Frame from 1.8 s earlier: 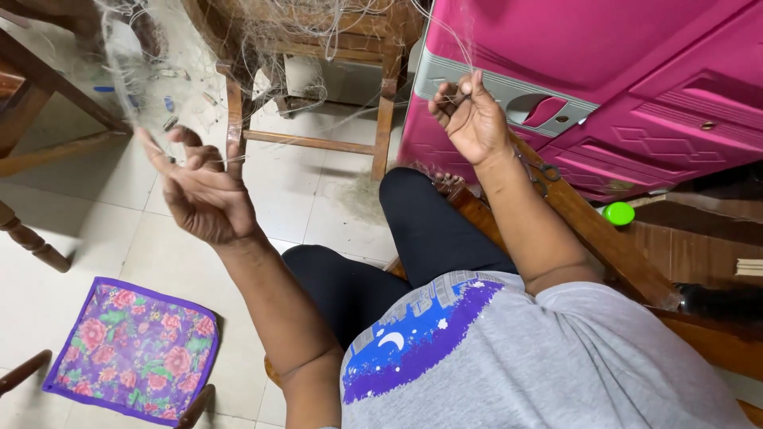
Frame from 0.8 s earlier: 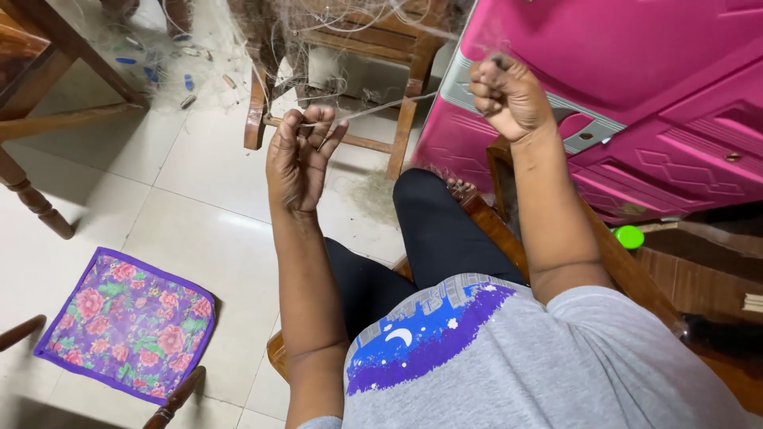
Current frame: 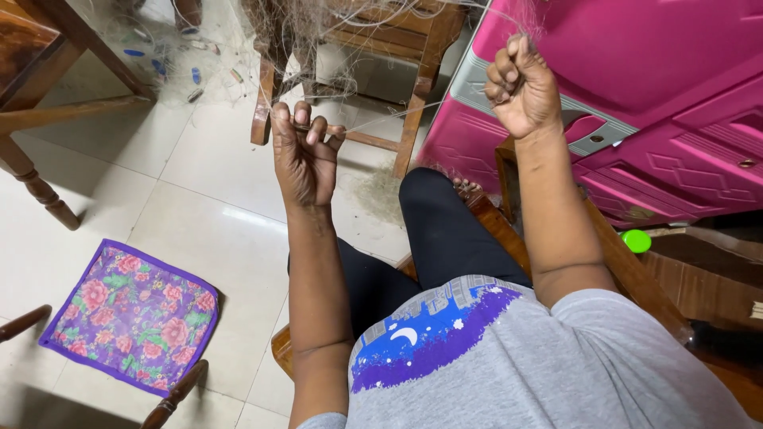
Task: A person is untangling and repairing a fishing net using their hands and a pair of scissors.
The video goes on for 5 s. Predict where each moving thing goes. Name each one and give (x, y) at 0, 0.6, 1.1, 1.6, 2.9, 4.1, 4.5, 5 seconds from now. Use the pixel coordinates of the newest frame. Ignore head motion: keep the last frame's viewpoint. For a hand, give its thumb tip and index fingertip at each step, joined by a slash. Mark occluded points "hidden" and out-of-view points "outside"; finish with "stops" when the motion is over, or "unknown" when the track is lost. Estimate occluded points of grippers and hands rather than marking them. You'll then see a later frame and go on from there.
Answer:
tangled nylon fishing net: (310, 26) (312, 17) (313, 23) (317, 32) (302, 49) (67, 84) (210, 50) (299, 52)
left hand: (283, 118)/(285, 119) (282, 120)/(289, 125) (280, 124)/(285, 128) (285, 124)/(291, 125) (279, 125)/(285, 116) (21, 224)/(21, 196) (163, 151)/(152, 127) (245, 130)/(253, 130)
right hand: (521, 38)/(514, 52) (482, 37)/(483, 48) (449, 42)/(449, 45) (442, 45)/(441, 44) (522, 255)/(526, 258) (433, 182)/(433, 178) (514, 176)/(522, 154) (561, 205)/(571, 191)

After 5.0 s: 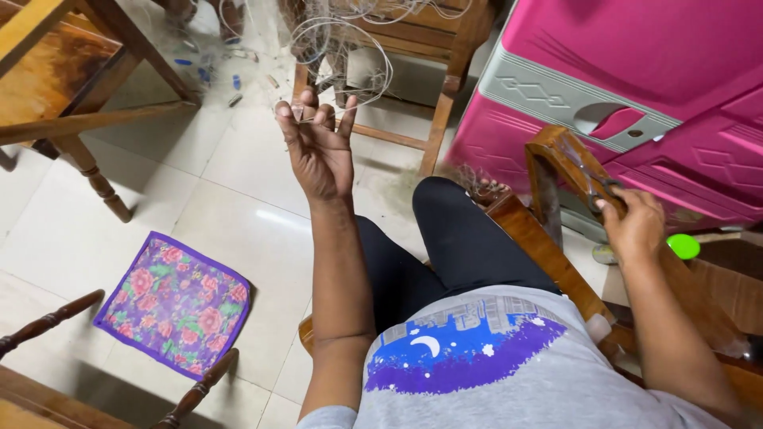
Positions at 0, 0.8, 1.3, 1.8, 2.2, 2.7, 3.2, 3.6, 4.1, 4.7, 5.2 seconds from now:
black-handled metal scissors: (595, 184) (533, 143) (408, 18) (476, 55) (470, 60) (464, 67) (466, 68) (469, 71) (465, 71) (452, 77) (489, 108)
tangled nylon fishing net: (334, 42) (315, 22) (336, 10) (347, 25) (342, 18) (337, 11) stops
left hand: (283, 117)/(291, 117) (285, 121)/(294, 120) (303, 112)/(320, 96) (329, 113)/(341, 124) (322, 121)/(339, 126) (316, 122)/(338, 128) (311, 122)/(336, 128) (308, 124)/(334, 126) (307, 127)/(334, 127) (311, 131)/(336, 129) (322, 133)/(340, 137)
right hand: (600, 198)/(612, 183) (525, 184)/(512, 177) (393, 60)/(386, 62) (429, 85)/(423, 91) (426, 89)/(424, 91) (426, 93)/(425, 95) (426, 96)/(422, 97) (430, 95)/(424, 97) (425, 96)/(416, 93) (420, 98)/(416, 107) (492, 124)/(443, 142)

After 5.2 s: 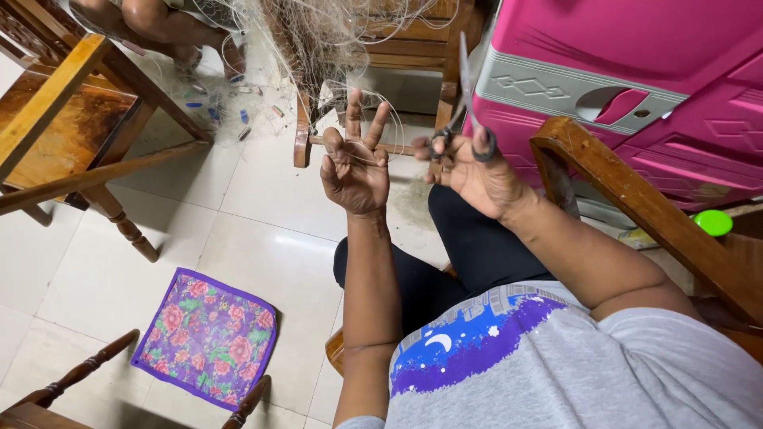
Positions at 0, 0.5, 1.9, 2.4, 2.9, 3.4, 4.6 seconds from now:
black-handled metal scissors: (464, 110) (405, 187) (386, 159) (383, 162) (380, 156) (377, 155) (401, 180)
left hand: (323, 157)/(341, 158) (323, 157)/(339, 158) (350, 156)/(355, 158) (323, 154)/(332, 159) (319, 154)/(330, 154) (320, 153)/(333, 159) (324, 150)/(331, 152)
right hand: (483, 128)/(439, 151) (429, 220)/(420, 250) (386, 184)/(391, 214) (390, 197)/(404, 222) (387, 189)/(396, 215) (382, 186)/(396, 211) (420, 212)/(434, 237)

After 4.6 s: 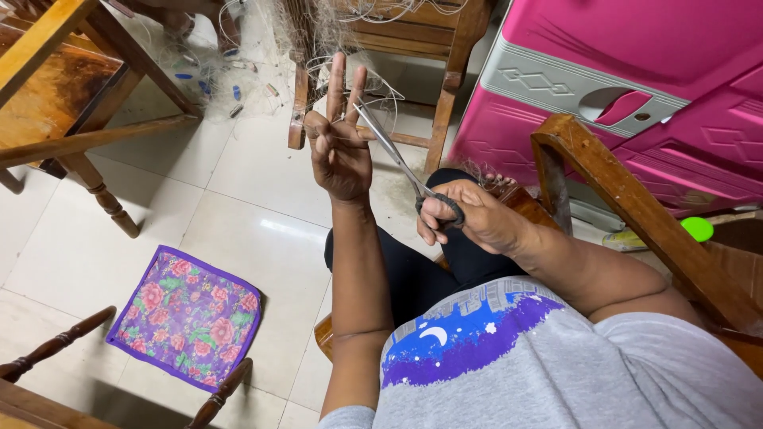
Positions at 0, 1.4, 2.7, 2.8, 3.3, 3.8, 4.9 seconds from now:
black-handled metal scissors: (408, 172) (397, 152) (414, 140) (414, 141) (415, 128) (410, 125) (423, 155)
tangled nylon fishing net: (331, 30) (319, 29) (313, 33) (311, 37) stops
right hand: (425, 206)/(436, 231) (410, 186)/(426, 209) (441, 173)/(460, 197) (441, 172)/(464, 196) (447, 149)/(477, 175) (437, 144)/(471, 165) (450, 195)/(463, 211)

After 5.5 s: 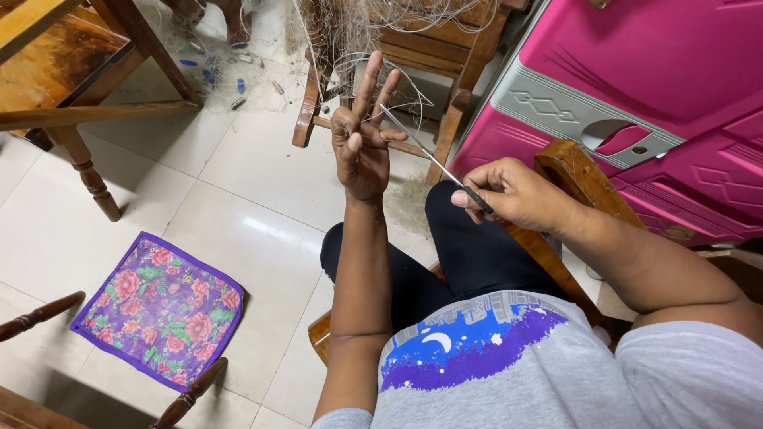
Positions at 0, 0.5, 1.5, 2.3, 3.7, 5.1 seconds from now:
black-handled metal scissors: (436, 162) (434, 149) (432, 144) (437, 58) (437, 118) (456, 130)
tangled nylon fishing net: (351, 32) (353, 27) (354, 19) outside outside outside
left hand: (362, 135)/(362, 133) (365, 135)/(365, 133) (359, 132)/(363, 128) (373, 128)/(365, 128) (285, 113)/outside (336, 109)/outside
right hand: (452, 199)/(475, 217) (448, 186)/(472, 205) (446, 179)/(472, 197) (438, 71)/(430, 113) (449, 154)/(428, 181) (487, 162)/(476, 198)

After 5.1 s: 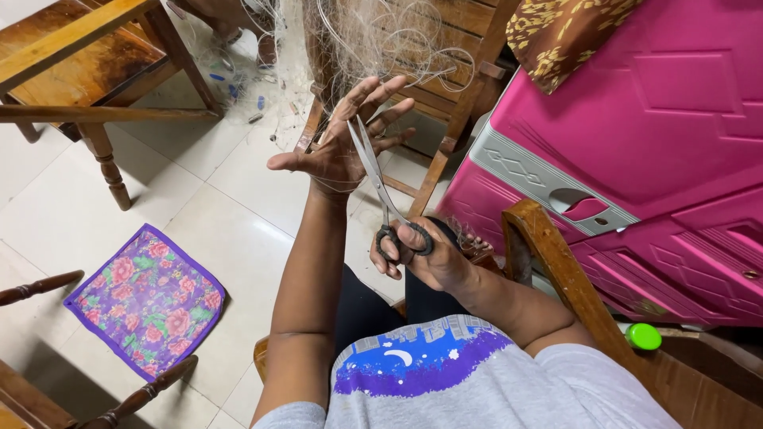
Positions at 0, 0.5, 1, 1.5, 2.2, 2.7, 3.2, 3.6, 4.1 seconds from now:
black-handled metal scissors: (383, 194) (387, 188) (388, 183) (388, 185) (385, 175) (382, 172) (380, 171) (379, 173) (425, 154)
left hand: (272, 164)/(376, 79) (290, 166)/(385, 82) (292, 166)/(387, 84) (283, 163)/(382, 82) (281, 160)/(383, 81) (300, 165)/(383, 82) (288, 167)/(381, 79) (267, 162)/(378, 79) (262, 153)/(372, 73)
right hand: (403, 229)/(398, 257) (403, 212)/(398, 245) (403, 206)/(400, 239) (400, 208)/(400, 239) (396, 205)/(398, 230) (389, 195)/(391, 227) (384, 194)/(391, 224) (384, 195)/(393, 226) (425, 185)/(436, 209)

